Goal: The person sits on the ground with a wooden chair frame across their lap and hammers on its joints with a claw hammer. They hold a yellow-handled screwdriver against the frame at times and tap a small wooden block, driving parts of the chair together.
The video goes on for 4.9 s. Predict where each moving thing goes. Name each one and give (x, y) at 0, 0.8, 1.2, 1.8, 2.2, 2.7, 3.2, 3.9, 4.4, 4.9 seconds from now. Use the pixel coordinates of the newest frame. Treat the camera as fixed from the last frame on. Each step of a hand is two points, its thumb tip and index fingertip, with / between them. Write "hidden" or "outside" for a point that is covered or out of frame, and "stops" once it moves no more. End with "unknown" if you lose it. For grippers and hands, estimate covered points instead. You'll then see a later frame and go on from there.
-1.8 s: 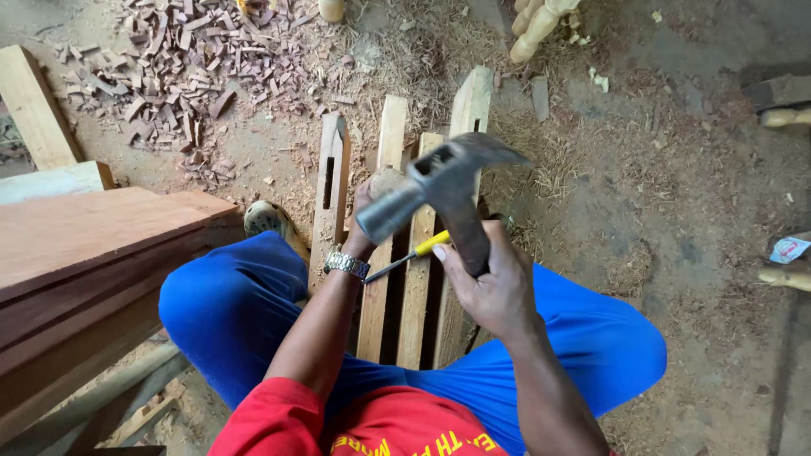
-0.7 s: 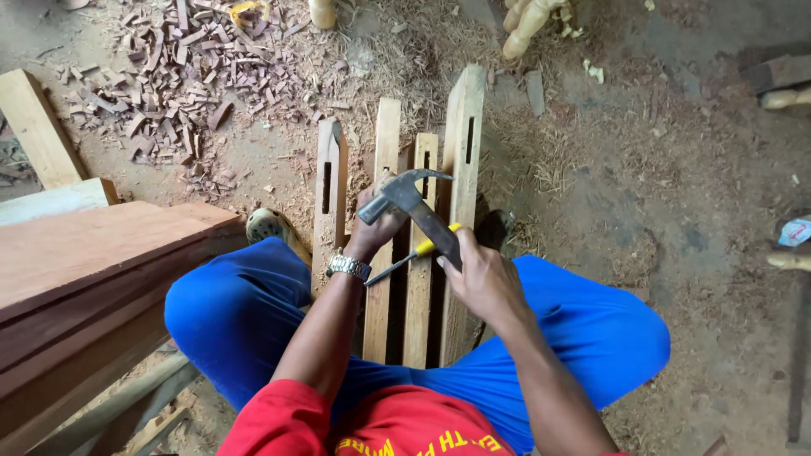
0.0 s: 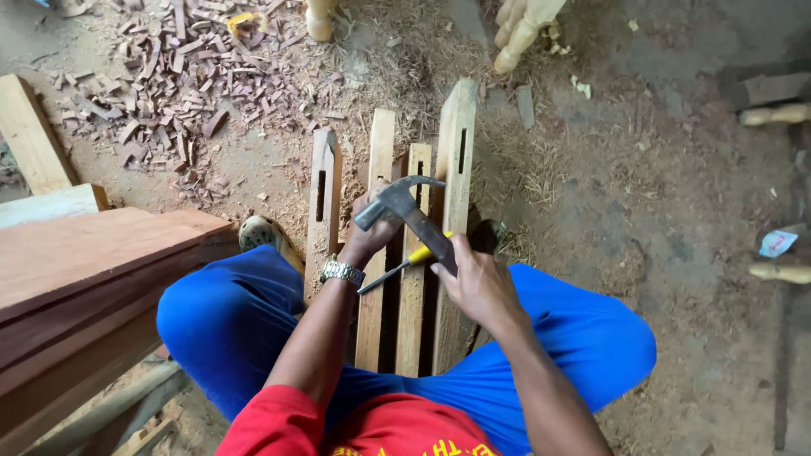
claw hammer with dark wooden handle: (419, 224) (421, 211) (416, 220) (440, 231) (450, 226) (442, 226) (444, 214) (415, 207) (411, 211) (435, 202)
wide chisel with wooden handle: (378, 206) (380, 204) (382, 203) (370, 163) (354, 188) (377, 187) (375, 194) (379, 204) stops
left hand: (406, 202)/(401, 200) (405, 205)/(402, 187) (408, 205)/(405, 202) (393, 144)/(384, 151) (373, 176)/(364, 175) (394, 174)/(393, 174) (388, 183)/(386, 177) (406, 194)/(399, 187) (402, 196)/(401, 190) (393, 194)/(399, 184)
right hand: (435, 266)/(451, 243) (433, 255)/(450, 241) (435, 261)/(451, 243) (434, 269)/(452, 256) (436, 264)/(454, 254) (432, 266)/(450, 252) (433, 252)/(455, 236) (435, 255)/(456, 239) (426, 252)/(440, 235) (431, 243)/(454, 218)

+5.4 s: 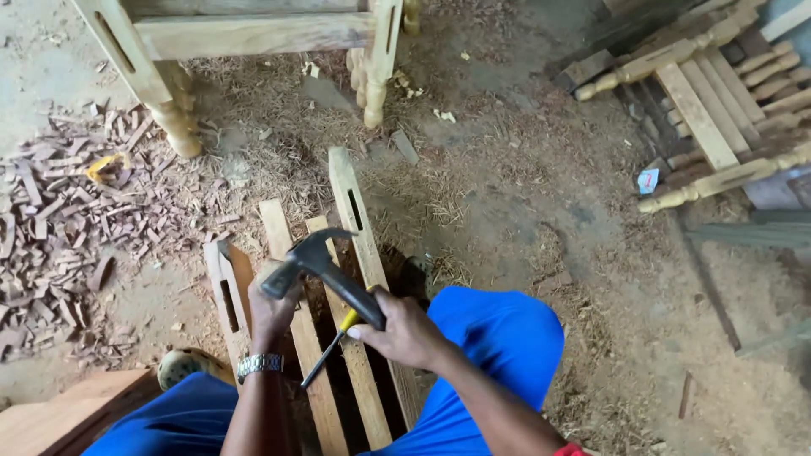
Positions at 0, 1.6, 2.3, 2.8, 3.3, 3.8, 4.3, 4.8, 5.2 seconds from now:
claw hammer with dark wooden handle: (337, 281) (535, 284) (531, 289) (531, 287) (524, 266) (515, 270) (494, 277) (444, 287) (431, 290)
wide chisel with wooden handle: (279, 285) hidden hidden hidden (345, 387) stops
narrow yellow-handled screwdriver or chisel: (338, 337) (338, 337) (338, 337) (338, 337) (345, 328) (290, 281) (277, 288) (278, 290) (294, 278)
right hand: (354, 334)/(366, 315) (543, 257)/(536, 258) (539, 257)/(533, 259) (534, 254)/(531, 262) (524, 236)/(516, 246) (514, 240)/(507, 252) (486, 254)/(479, 256) (417, 291)/(423, 280) (407, 306)/(411, 287)

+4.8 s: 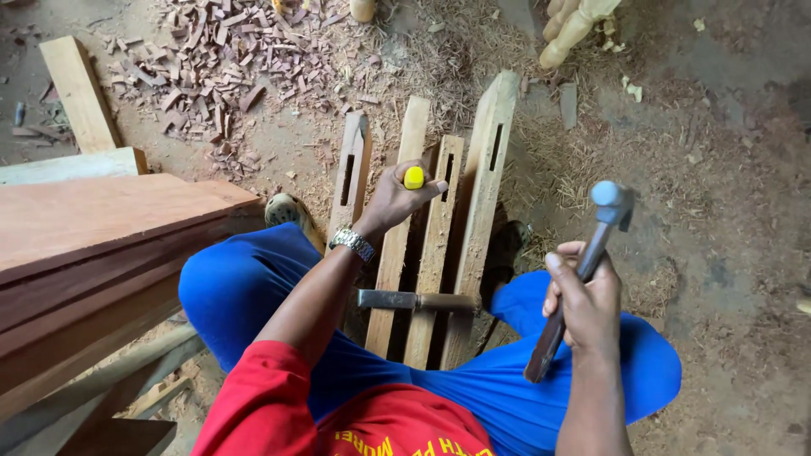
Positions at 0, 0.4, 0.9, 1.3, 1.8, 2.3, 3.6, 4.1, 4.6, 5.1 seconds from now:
claw hammer with dark wooden handle: (584, 270) (564, 264) (534, 210) (513, 202) (466, 201) (442, 214) (437, 210) (485, 203) (458, 217) (493, 221)
narrow yellow-handled screwdriver or chisel: (411, 185) (415, 184) (384, 193) (399, 184) hidden hidden (404, 199) (408, 187) (433, 185) (441, 179)
left hand: (444, 185)/(426, 191) (456, 187)/(449, 183) (442, 183)/(437, 181) (446, 182)/(445, 175) (437, 178)/(445, 165) (442, 187)/(440, 175) (428, 197)/(432, 186) (434, 195)/(429, 196) (437, 203)/(438, 194) (450, 172)/(442, 186)
right hand: (552, 258)/(563, 250) (529, 266)/(541, 250) (503, 235)/(518, 224) (501, 240)/(514, 227) (450, 223)/(471, 195) (437, 241)/(450, 203) (434, 237)/(453, 197) (461, 227)/(506, 185) (451, 245)/(468, 211) (481, 254)/(501, 238)

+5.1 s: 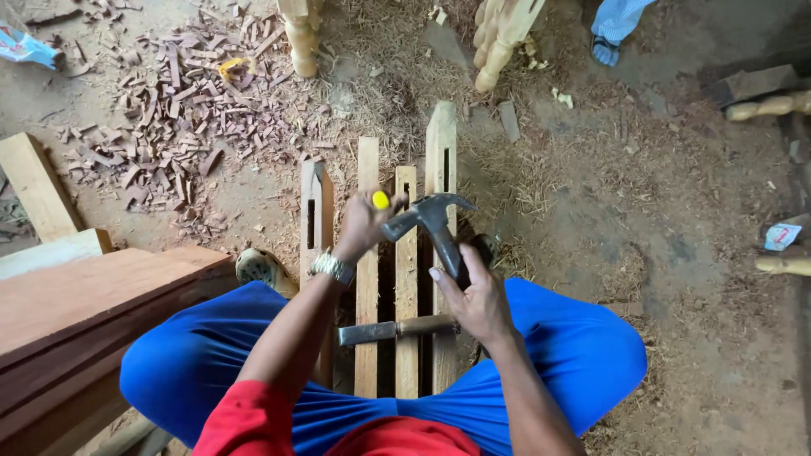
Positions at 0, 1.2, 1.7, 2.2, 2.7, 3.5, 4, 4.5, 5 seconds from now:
claw hammer with dark wooden handle: (441, 238) (415, 327) (411, 343) (420, 336) (416, 357) (415, 342) (405, 357) (416, 334) (424, 315)
narrow yellow-handled screwdriver or chisel: (378, 208) (372, 271) (374, 273) (371, 276) (368, 288) (370, 283) (371, 283) (375, 275) (375, 259)
left hand: (398, 199)/(394, 213) (370, 313)/(382, 311) (374, 319)/(389, 310) (379, 320)/(394, 304) (372, 323)/(383, 308) (370, 310)/(379, 300) (373, 308)/(382, 298) (376, 300)/(385, 291) (370, 292)/(387, 281)
right hand: (435, 271)/(452, 253) (415, 339)/(434, 325) (411, 357)/(429, 337) (412, 348)/(432, 328) (412, 368)/(420, 353) (412, 338)/(413, 340) (404, 360)/(410, 353) (419, 336)/(422, 331) (420, 325)/(425, 314)

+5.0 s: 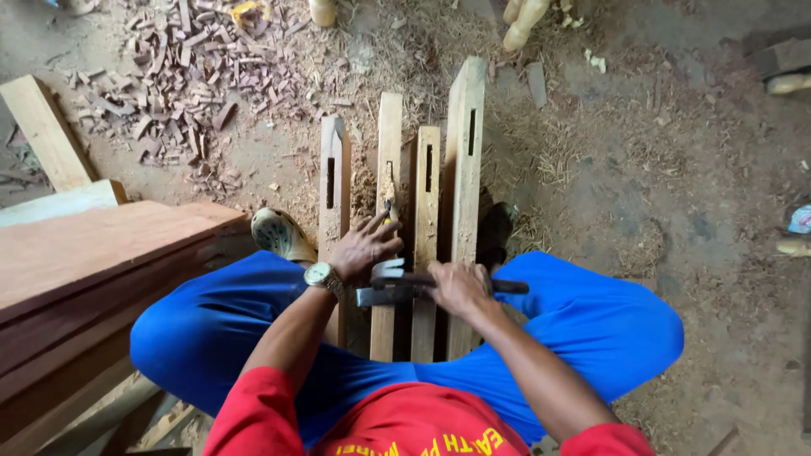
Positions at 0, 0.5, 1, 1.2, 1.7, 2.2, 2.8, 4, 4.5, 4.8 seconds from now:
claw hammer with dark wooden handle: (437, 280) (431, 263) (426, 300) (425, 301) (420, 308) (421, 297) stops
narrow yellow-handled screwdriver or chisel: (388, 223) (377, 195) (383, 226) (382, 229) (378, 236) (377, 235) (381, 236) (378, 215) (382, 225) (385, 227)
left hand: (382, 256)/(399, 246) (394, 198)/(397, 188) (380, 262)/(397, 252) (382, 267)/(396, 258) (371, 275)/(387, 265) (375, 268)/(384, 257) (375, 266)/(391, 249) (385, 229)/(391, 224) (374, 264)/(394, 251) (376, 260)/(395, 251)
right hand: (433, 290)/(438, 279) (426, 275)/(437, 269) (418, 306)/(435, 298) (417, 312)/(432, 298) (409, 313)/(425, 304) (420, 297)/(415, 293) (429, 290)/(425, 291) (418, 293)/(430, 284) (430, 298)/(424, 288) (432, 301)/(426, 294)

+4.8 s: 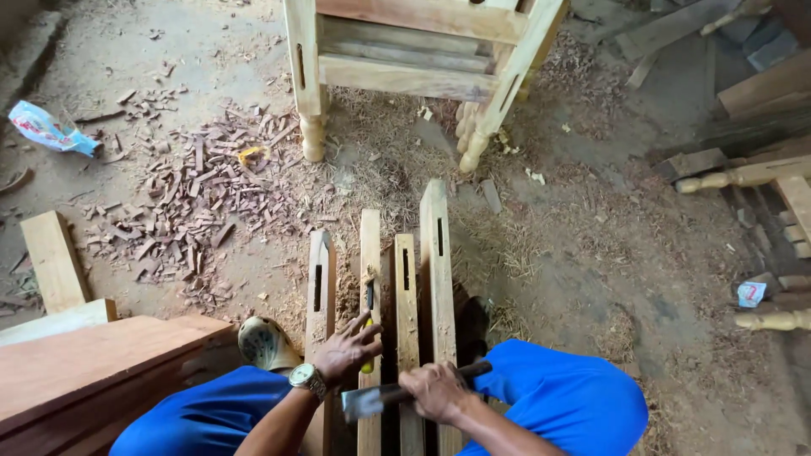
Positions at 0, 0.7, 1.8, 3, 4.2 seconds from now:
claw hammer with dark wooden handle: (408, 389) (430, 384) (432, 358) (593, 316) (550, 333)
narrow yellow-handled screwdriver or chisel: (369, 326) (371, 329) (372, 313) (360, 250) (381, 306)
left hand: (362, 358)/(380, 348) (371, 359)/(382, 349) (375, 329)/(384, 316) (368, 235)/(360, 222) (400, 308)/(396, 301)
right hand: (418, 395)/(412, 387) (431, 385)/(429, 381) (434, 364)/(433, 363) (544, 315)/(549, 320) (513, 329)/(519, 348)

